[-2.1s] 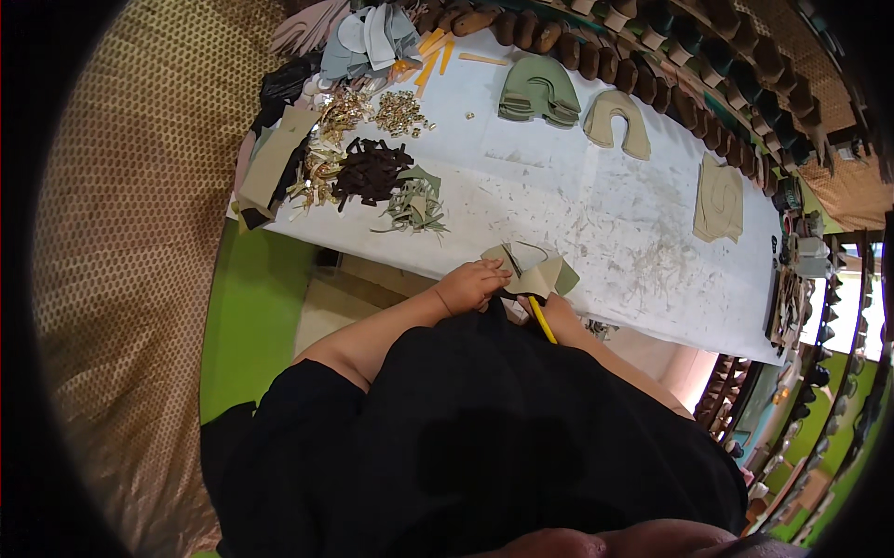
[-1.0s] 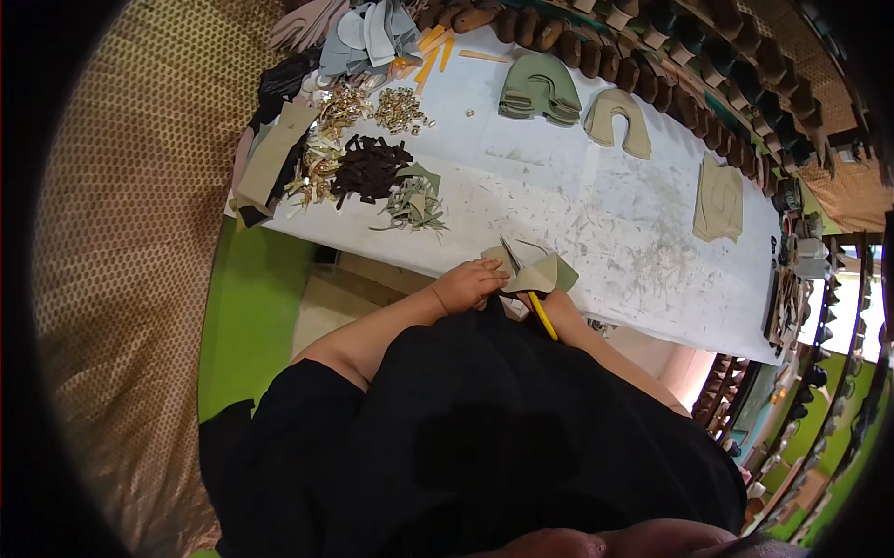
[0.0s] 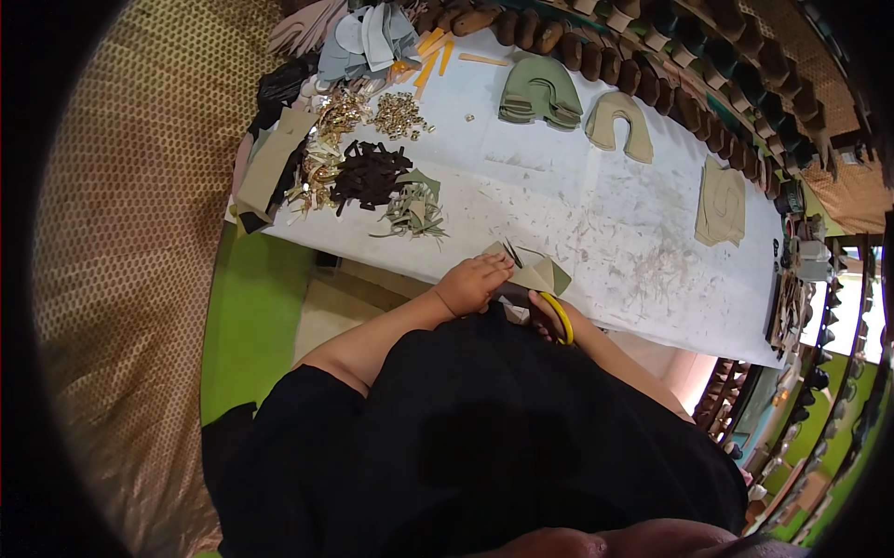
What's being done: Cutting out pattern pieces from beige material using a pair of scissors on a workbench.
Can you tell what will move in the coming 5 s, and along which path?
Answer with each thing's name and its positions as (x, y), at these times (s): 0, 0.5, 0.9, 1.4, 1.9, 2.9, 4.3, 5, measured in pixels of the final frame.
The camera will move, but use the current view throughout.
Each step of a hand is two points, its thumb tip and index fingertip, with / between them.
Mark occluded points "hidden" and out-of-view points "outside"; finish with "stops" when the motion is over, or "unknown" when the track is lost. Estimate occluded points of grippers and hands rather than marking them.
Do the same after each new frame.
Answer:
scissors with yellow and red handles: (541, 294) (541, 295) (538, 298) (532, 298) (527, 299) (526, 300) (547, 282) (627, 254)
beige U-shaped pattern piece: (534, 275) (531, 274) (530, 277) (530, 279) (530, 280) (529, 278) (524, 273) (521, 246)
left hand: (495, 280)/(510, 271) (485, 282)/(499, 271) (486, 282)/(500, 273) (488, 284)/(501, 275) (487, 285)/(499, 276) (487, 285)/(502, 273) (484, 266)/(497, 253) (516, 205)/(518, 198)
right hand: (528, 289)/(527, 316) (528, 294)/(532, 310) (524, 298)/(530, 318) (516, 296)/(523, 307) (512, 301)/(516, 292) (511, 301)/(518, 294) (529, 289)/(543, 298) (625, 268)/(645, 261)

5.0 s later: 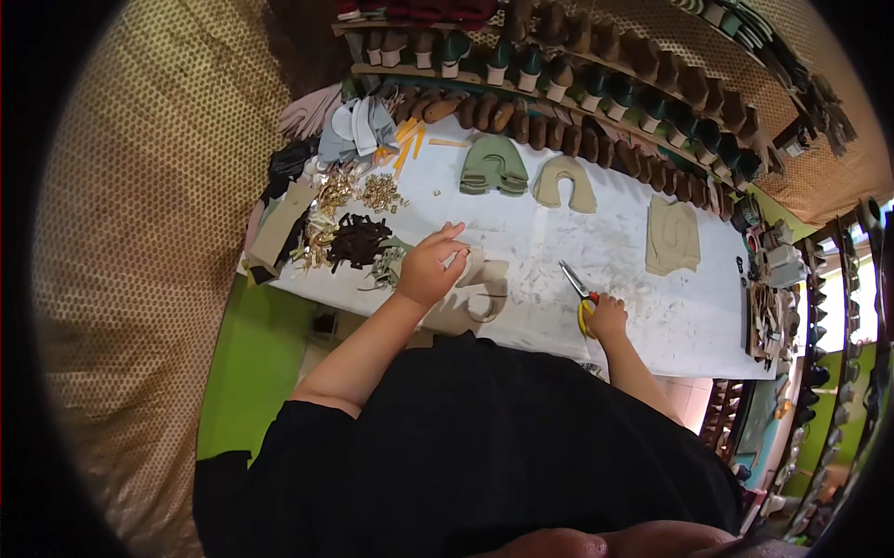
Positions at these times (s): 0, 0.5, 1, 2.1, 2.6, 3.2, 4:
beige U-shaped pattern piece: (471, 286) (514, 280) (531, 293) (529, 265) (513, 272) (527, 304) (555, 296)
thin beige offcut strip: hidden (492, 320) (492, 320) (492, 320) (492, 320) (492, 320) (460, 283)
left hand: (464, 254)/(466, 249) (515, 261)/(523, 256) (528, 249)/(539, 235) (520, 267)/(520, 257) (509, 279)/(506, 268) (513, 315)/(525, 297) (452, 288)/(450, 289)
right hand: (584, 309)/(603, 300) (561, 287)/(560, 250) (550, 283)/(553, 283) (543, 271)/(563, 220) (524, 278)/(527, 246) (534, 310)/(535, 299) (575, 302)/(579, 296)

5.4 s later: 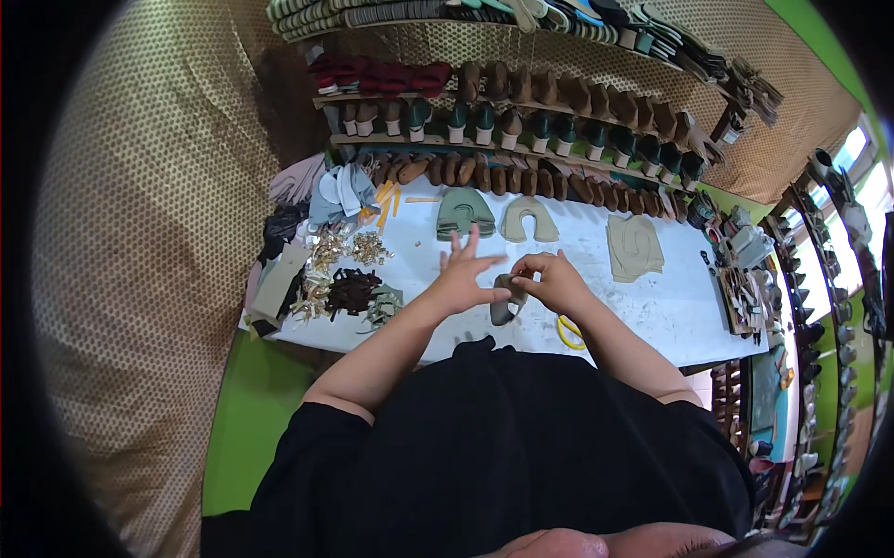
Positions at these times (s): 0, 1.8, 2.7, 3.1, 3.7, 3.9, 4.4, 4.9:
beige U-shaped pattern piece: (507, 297) (531, 248) (534, 222) (531, 218) (529, 209) stops
left hand: (503, 292)/(498, 262) (523, 259)/(519, 255) (517, 234)/(514, 227) (516, 225)/(509, 222) (517, 215)/(517, 205) (522, 231)/(519, 210) (523, 234)/(516, 217) (523, 240)/(516, 221)
right hand: (518, 284)/(518, 280) (530, 257)/(530, 236) (546, 234)/(544, 231) (541, 224)/(541, 222) (537, 220)/(539, 216) (536, 221)/(538, 214) (522, 230)/(528, 211) (524, 233)/(526, 215)

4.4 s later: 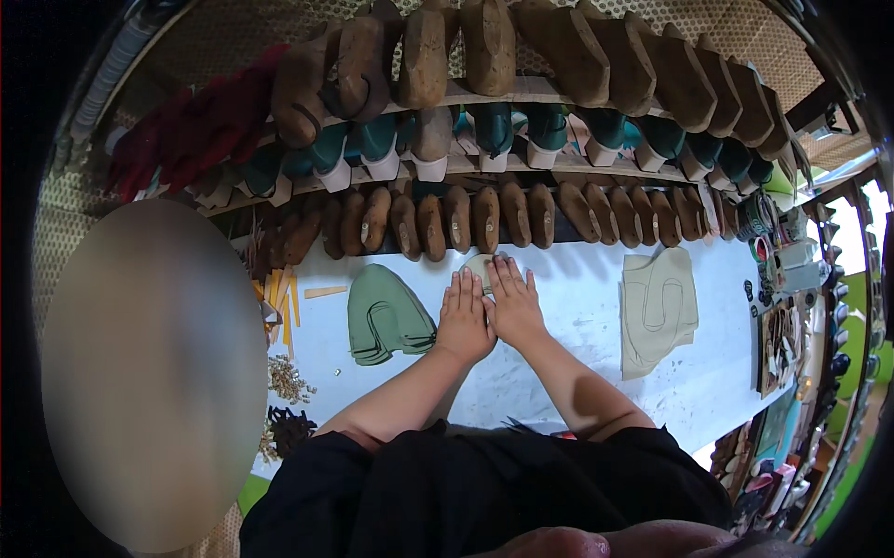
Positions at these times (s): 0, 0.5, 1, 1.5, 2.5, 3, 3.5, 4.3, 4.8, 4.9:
left hand: (488, 309)/(475, 277) (490, 314)/(476, 280) (461, 372)/(456, 334) (382, 415)/(351, 390) (384, 422)/(356, 395) unknown
right hand: (487, 299)/(494, 264) (490, 304)/(490, 271) (506, 346)/(510, 309) (496, 350)/(505, 310) (453, 299)/(458, 260) (461, 302)/(467, 266) (480, 284)/(500, 249) (491, 287)/(504, 258) (503, 279)/(504, 264) (502, 282)/(501, 272)

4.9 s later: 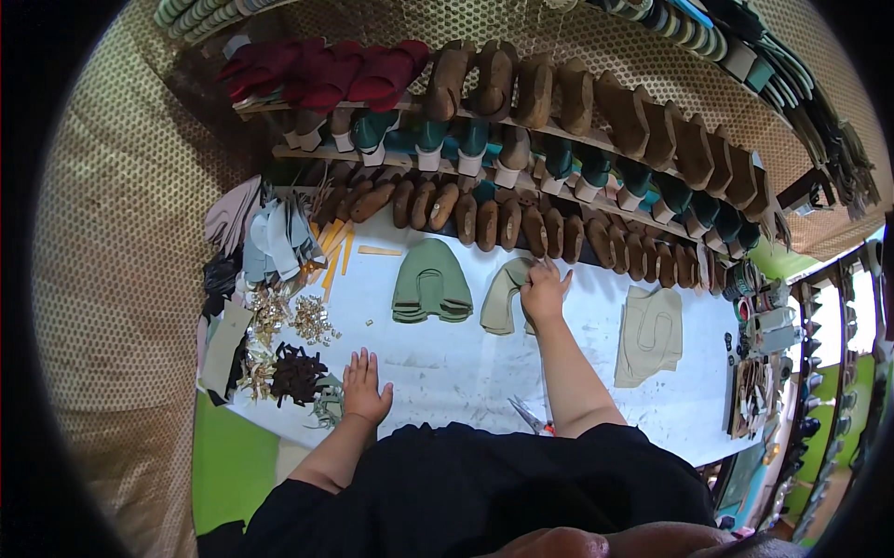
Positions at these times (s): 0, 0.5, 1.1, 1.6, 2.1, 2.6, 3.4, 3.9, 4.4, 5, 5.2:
beige U-shaped pattern piece: (517, 275) (521, 273) (576, 332) (576, 286) (543, 296) (527, 277) (533, 269) (526, 279) stops
left hand: (389, 387)/(372, 355) (389, 387)/(373, 355) (384, 389)/(369, 356) (386, 389)/(372, 355) (384, 381)/(370, 357) (496, 279)/(496, 267) (515, 286)/(509, 274) (509, 280)/(502, 267) (510, 274)/(505, 269) (507, 280)/(505, 270) (507, 281)/(506, 268)
right hand: (529, 285)/(530, 277) (534, 289)/(535, 283) (589, 324)/(587, 318) (584, 281)/(586, 277) (551, 292)/(551, 287) (523, 282)/(525, 277) (529, 286)/(531, 279) (531, 296)/(527, 290) stops

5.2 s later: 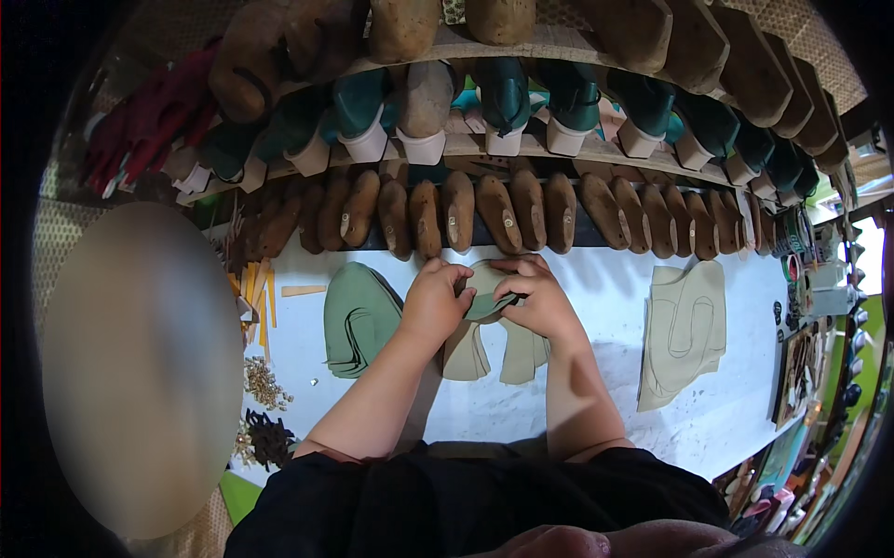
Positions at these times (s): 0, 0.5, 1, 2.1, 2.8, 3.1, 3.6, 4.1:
left hand: (472, 293)/(467, 275) (472, 298)/(474, 286) (469, 292)/(469, 274) (472, 302)/(473, 292) (470, 305)/(468, 298) (470, 306)/(468, 299) (485, 302)/(472, 278) (482, 301)/(464, 269)

